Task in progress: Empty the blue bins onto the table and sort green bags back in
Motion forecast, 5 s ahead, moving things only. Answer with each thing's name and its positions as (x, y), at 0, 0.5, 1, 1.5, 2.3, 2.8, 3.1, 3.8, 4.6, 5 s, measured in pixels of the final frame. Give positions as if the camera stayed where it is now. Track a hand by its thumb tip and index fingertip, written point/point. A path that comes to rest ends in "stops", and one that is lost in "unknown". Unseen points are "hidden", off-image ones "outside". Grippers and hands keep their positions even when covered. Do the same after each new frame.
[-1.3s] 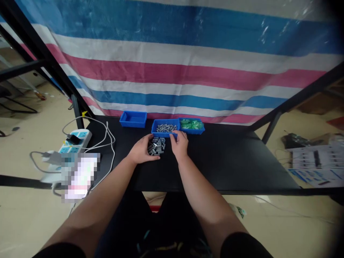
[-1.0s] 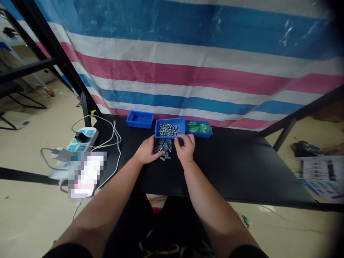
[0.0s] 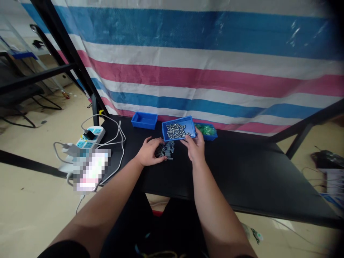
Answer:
blue plastic bin: (178, 129) (177, 130) (173, 132) (167, 134) (170, 133) (175, 132) (179, 126) (171, 125) stops
pile of small metal parts: (176, 131) (175, 132) (172, 134) (163, 142) (166, 149) (166, 149) (166, 149) (166, 149) (164, 150) (163, 150)
left hand: (166, 159)/(166, 143) (160, 151)/(163, 148) (162, 154)/(158, 143) (166, 159)/(156, 139) (166, 157)/(159, 140) (166, 157)/(159, 140) (167, 160)/(159, 139) (167, 162)/(160, 141) (167, 163)/(159, 137) (166, 163)/(164, 136)
right hand: (186, 135)/(193, 127) (185, 136)/(191, 127) (180, 139)/(185, 128) (173, 143)/(177, 130) (175, 144)/(177, 133) (181, 143)/(182, 132) (186, 135)/(194, 127) (177, 133)/(181, 129) (167, 140)/(171, 133) (161, 145)/(161, 137)

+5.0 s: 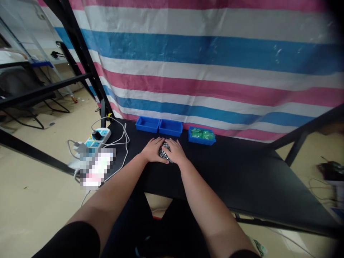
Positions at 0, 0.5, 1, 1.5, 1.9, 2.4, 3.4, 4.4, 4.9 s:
blue plastic bin: (202, 135) (202, 135) (203, 135) (197, 132) (196, 130) (196, 130) (196, 130) (200, 136) (201, 166)
pile of green bags: (202, 133) (202, 133) (204, 133) (197, 129) (196, 128) (196, 128) (196, 128) (200, 133) (201, 165)
left hand: (168, 164)/(166, 139) (169, 160)/(169, 143) (168, 160)/(169, 143) (161, 133)/(162, 125) (164, 129)/(165, 128) (166, 129)/(166, 126) (157, 156)/(157, 147) (163, 166)/(163, 150) (191, 181)/(192, 152)
right hand: (163, 147)/(163, 140) (167, 146)/(166, 145) (210, 143)/(215, 138) (201, 143)/(205, 133) (198, 144)/(205, 132) (198, 144)/(207, 133) (188, 154)/(189, 153) (201, 142)/(207, 142) (205, 179)/(213, 179)

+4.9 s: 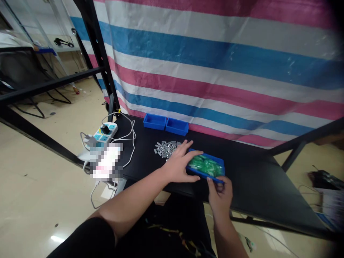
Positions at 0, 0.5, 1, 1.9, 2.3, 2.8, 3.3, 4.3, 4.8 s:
blue plastic bin: (206, 166) (215, 174) (206, 154) (215, 145) (208, 137) (207, 135) (201, 132) stops
pile of green bags: (206, 166) (212, 171) (200, 152) (177, 148) stops
small green bag: hidden hidden hidden (194, 157) (194, 157) (194, 157) (194, 157) (193, 157) (195, 146)
left hand: (198, 180)/(200, 152) (212, 187)/(208, 155) (170, 159)/(162, 132) (170, 163)/(166, 139) (170, 162)/(167, 140) (168, 151)/(166, 138) (170, 129)/(169, 123) (163, 162)/(162, 153) (163, 164)/(163, 157)
right hand: (210, 179)/(216, 179) (209, 182)/(207, 164) (201, 161)/(205, 149) (217, 148)/(219, 143) (209, 141)/(223, 138) (215, 144)/(215, 138) (206, 144)/(209, 134) (198, 157)/(198, 153) (197, 147)/(198, 147)

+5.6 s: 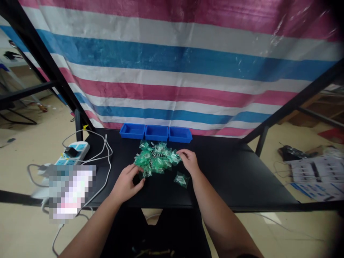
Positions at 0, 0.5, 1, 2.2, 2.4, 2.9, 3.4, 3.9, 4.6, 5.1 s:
small green bag: (174, 157) (181, 136) (181, 136) (181, 136) hidden hidden hidden hidden hidden hidden
small green bag: (181, 180) (181, 180) (183, 181) (171, 140) (177, 131) (179, 138) hidden hidden hidden hidden
small green bag: hidden hidden hidden hidden hidden (168, 152) (171, 148) (177, 140) (176, 134) hidden
right hand: (179, 152)/(176, 154) (177, 151)/(176, 145) (180, 178)/(179, 175) (174, 142)/(174, 140) (179, 138)/(180, 131) (172, 148)/(172, 145) (174, 143)/(175, 145) (179, 141)/(178, 138) (174, 145)/(178, 135) (168, 149)/(168, 147)

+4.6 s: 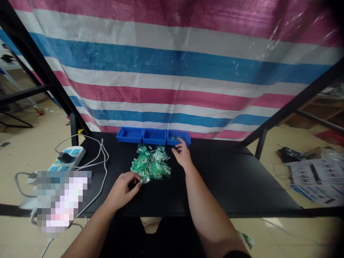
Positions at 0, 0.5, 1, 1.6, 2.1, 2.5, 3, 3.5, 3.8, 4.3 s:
small green bag: (162, 153) (164, 152) (176, 137) (178, 139) hidden hidden hidden hidden hidden hidden
small green bag: hidden hidden (158, 154) (158, 154) (169, 143) (176, 138) hidden hidden hidden hidden
right hand: (172, 149)/(177, 139) (166, 154)/(166, 151) (179, 143)/(178, 137) (170, 149)/(170, 145) (172, 144)/(172, 144) (174, 143)/(179, 135) (164, 149)/(161, 148) (176, 139)/(176, 139) (169, 144)/(170, 140) (150, 157)/(145, 154)

